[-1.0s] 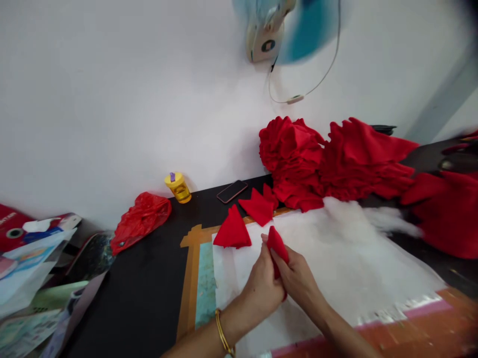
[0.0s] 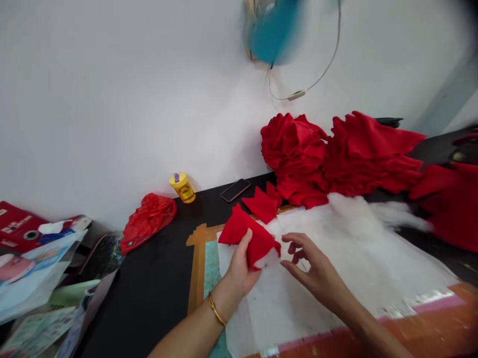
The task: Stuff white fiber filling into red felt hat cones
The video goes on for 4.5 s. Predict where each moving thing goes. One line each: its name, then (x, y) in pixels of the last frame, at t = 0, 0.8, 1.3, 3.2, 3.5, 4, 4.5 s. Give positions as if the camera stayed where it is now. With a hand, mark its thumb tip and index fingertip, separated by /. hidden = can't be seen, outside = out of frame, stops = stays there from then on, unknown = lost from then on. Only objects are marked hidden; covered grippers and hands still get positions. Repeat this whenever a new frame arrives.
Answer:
stuffed red felt hat cone: (267, 247) (274, 249) (280, 253) (264, 249) (269, 247) (274, 246) (268, 243)
right hand: (284, 257)/(281, 240) (294, 263)/(286, 248) (295, 263)/(285, 258) (296, 252)/(292, 253) (293, 267)/(280, 255) (289, 268)/(273, 258) (311, 263)/(302, 252)

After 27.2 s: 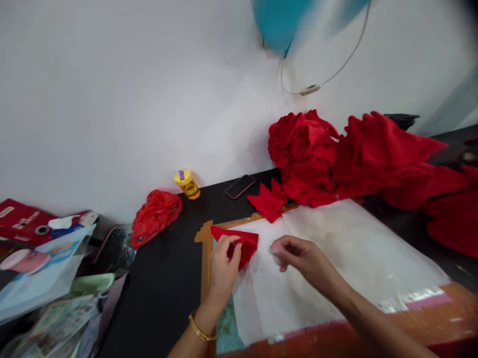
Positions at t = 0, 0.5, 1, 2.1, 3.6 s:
red felt hat cone: (240, 246) (271, 252) (275, 264) (278, 292) (286, 311)
left hand: (237, 243)/(241, 240) (280, 284)/(289, 279) (280, 277)/(286, 275) (274, 310)/(268, 287) (284, 292)/(276, 276)
right hand: (272, 247)/(270, 251) (274, 264)/(269, 261) (281, 272)/(278, 278) (282, 313)/(277, 320) unknown

